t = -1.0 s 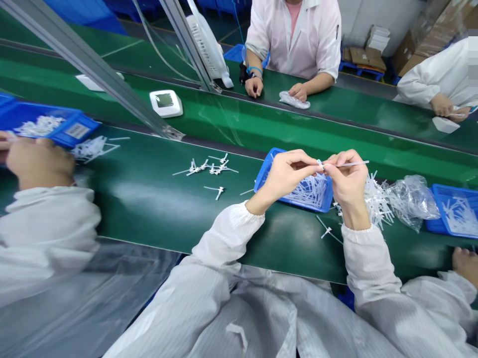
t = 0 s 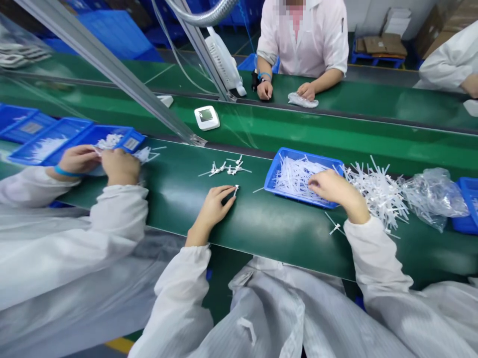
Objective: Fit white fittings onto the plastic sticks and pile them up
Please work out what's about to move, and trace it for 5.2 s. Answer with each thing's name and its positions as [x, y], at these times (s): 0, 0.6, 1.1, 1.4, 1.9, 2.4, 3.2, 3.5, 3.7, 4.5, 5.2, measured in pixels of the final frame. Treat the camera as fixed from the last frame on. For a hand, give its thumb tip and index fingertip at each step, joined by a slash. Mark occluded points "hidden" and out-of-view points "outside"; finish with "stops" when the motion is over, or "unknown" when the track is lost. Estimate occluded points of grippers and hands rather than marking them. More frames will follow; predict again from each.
white fitting with tube: [235, 189] [268, 150] [322, 153] [327, 159] [328, 162] [327, 163] [340, 164] [338, 186] [337, 199] [334, 237] [334, 237]
translucent plastic stick: hidden hidden [372, 155] [363, 157] [356, 159] [359, 162] [372, 155] [363, 182] [357, 198] [339, 250] [339, 250]
white fitting with tube: hidden hidden hidden hidden hidden hidden hidden hidden hidden [301, 159] [324, 165]
translucent plastic stick: hidden hidden hidden hidden hidden hidden hidden hidden hidden [339, 157] [357, 158]
left hand: [235, 197]/[237, 189] [266, 148]/[268, 152] [324, 158]/[325, 156] [333, 163]/[331, 161] [331, 163]/[329, 161] [332, 164]/[330, 163] [317, 164]/[316, 158] [254, 172]/[257, 169] [266, 187]/[269, 180] [302, 166]/[300, 162] [326, 169]/[324, 163]
right hand: [310, 188]/[311, 186] [310, 170]/[307, 174] [346, 153]/[346, 152] [334, 155]/[347, 157] [334, 158]/[345, 160] [331, 160]/[342, 162] [344, 161]/[355, 151] [398, 168]/[410, 144] [343, 171]/[340, 166] [334, 155]/[336, 156] [329, 160]/[340, 160]

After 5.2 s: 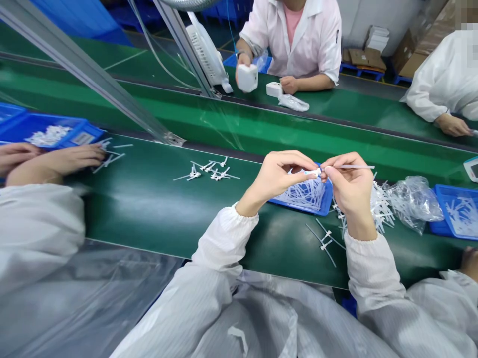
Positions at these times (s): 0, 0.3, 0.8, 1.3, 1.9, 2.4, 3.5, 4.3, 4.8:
white fitting with tube: [317, 173] [317, 173] [317, 169] [313, 168] [364, 177] hidden hidden hidden hidden
translucent plastic stick: [351, 167] [347, 166] [348, 170] [345, 172] [384, 170] hidden hidden hidden hidden
white fitting with tube: hidden hidden hidden hidden hidden [222, 167] [302, 151] [322, 166] [322, 166]
left hand: [320, 178]/[317, 171] [320, 175]/[317, 173] [319, 171]/[318, 171] [322, 172]/[317, 171] [245, 161]/[247, 162] [234, 166]/[230, 167] [306, 147]/[300, 148] [326, 171]/[322, 167] [326, 169]/[321, 166]
right hand: [323, 169]/[334, 168] [320, 167]/[332, 168] [320, 168]/[332, 170] [320, 168]/[331, 173] [359, 183]/[364, 157] [338, 181]/[337, 173] [323, 188]/[316, 183] [329, 164]/[341, 164] [329, 162]/[340, 162]

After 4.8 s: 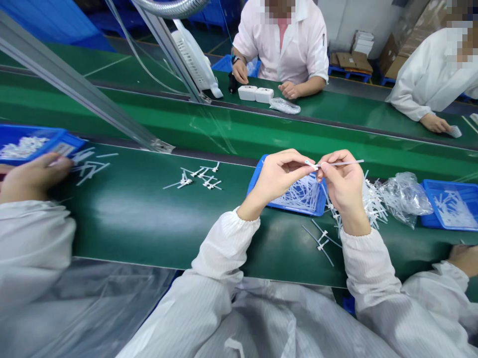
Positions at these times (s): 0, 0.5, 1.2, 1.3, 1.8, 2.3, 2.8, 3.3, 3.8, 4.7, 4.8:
white fitting with tube: hidden hidden hidden hidden hidden [208, 176] [277, 139] [297, 154] [312, 164] [311, 169] [311, 169]
translucent plastic stick: hidden hidden hidden hidden hidden hidden hidden [345, 164] [343, 166] [339, 171] [339, 173]
left hand: [318, 170]/[313, 167] [319, 170]/[315, 169] [320, 173]/[314, 171] [321, 173]/[313, 171] [208, 155]/[215, 158] [219, 175]/[219, 176] [280, 136]/[270, 136] [306, 159]/[302, 153] [318, 170]/[313, 168] stops
right hand: [320, 163]/[331, 162] [317, 162]/[331, 166] [315, 170]/[331, 174] [313, 169]/[328, 171] [382, 169]/[392, 153] [296, 193]/[292, 190] [295, 189]/[293, 191] [322, 166]/[328, 167] [320, 165]/[329, 166] [314, 168]/[326, 171] [313, 168]/[324, 174]

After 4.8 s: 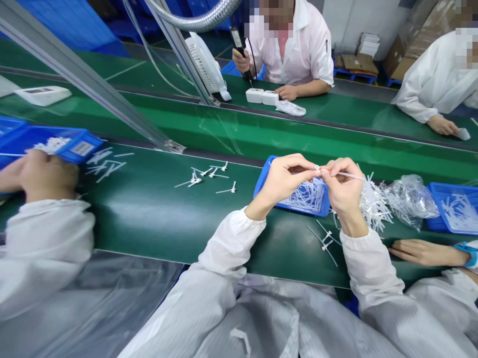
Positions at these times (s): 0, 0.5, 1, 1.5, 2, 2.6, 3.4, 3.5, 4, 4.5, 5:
white fitting with tube: [233, 189] [233, 189] [241, 178] [293, 153] [295, 160] [313, 167] [319, 168] [318, 167] [318, 170] [319, 167] [319, 164]
translucent plastic stick: hidden hidden hidden hidden [335, 182] [347, 163] [346, 169] [347, 168] [344, 171] stops
left hand: [324, 174]/[318, 172] [240, 173]/[240, 172] [246, 179]/[245, 178] [298, 157]/[304, 148] [301, 162]/[303, 160] [318, 169]/[317, 167] [324, 174]/[320, 170] [323, 174]/[319, 169] [320, 174]/[320, 173] [320, 177]/[316, 174] [319, 177]/[315, 175]
right hand: [320, 169]/[330, 175] [393, 158]/[403, 143] [299, 198]/[294, 200] [301, 199]/[298, 201] [340, 181]/[337, 179] [345, 158]/[348, 159] [323, 167]/[326, 167] [328, 165]/[331, 164] [319, 169]/[330, 171] [319, 171]/[325, 172] [317, 173]/[326, 174]

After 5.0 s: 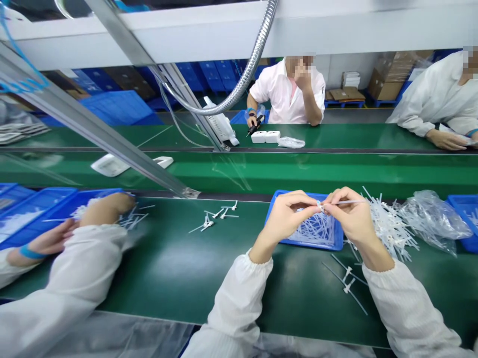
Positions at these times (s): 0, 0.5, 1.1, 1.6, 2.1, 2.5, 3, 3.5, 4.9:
white fitting with tube: [320, 205] [321, 205] [318, 205] [321, 209] [325, 212] [324, 209] [321, 212] stops
right hand: [321, 206]/[331, 206] [321, 208]/[330, 208] [328, 205]/[333, 203] [326, 206]/[332, 204] [326, 206]/[332, 205] [325, 208]/[329, 206] [322, 209]/[326, 209] [321, 212]/[323, 212] [322, 210]/[326, 208]

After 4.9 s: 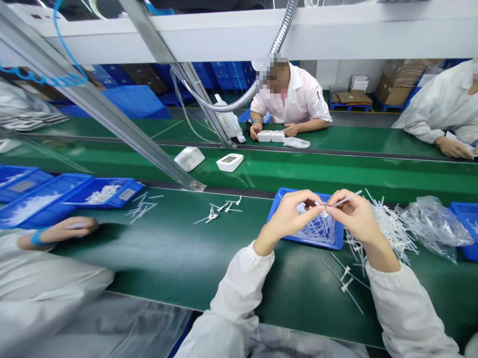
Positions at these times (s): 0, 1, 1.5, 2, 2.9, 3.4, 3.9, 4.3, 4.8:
white fitting with tube: hidden hidden [249, 199] [253, 178] [327, 189] [325, 191] [330, 192] [328, 196] [328, 200]
left hand: [326, 208]/[322, 209] [243, 197]/[240, 194] [252, 199]/[247, 197] [263, 177]/[262, 175] [329, 194]/[328, 190] [329, 196]/[329, 192] [331, 196]/[331, 193] [329, 198]/[329, 195] [330, 201]/[330, 199]
right hand: [325, 208]/[328, 207] [386, 220]/[386, 205] [315, 227]/[309, 223] [311, 227]/[310, 226] [333, 194]/[335, 186] [337, 192]/[351, 191] [329, 195]/[343, 194] [331, 195]/[343, 196] [330, 198]/[342, 200]

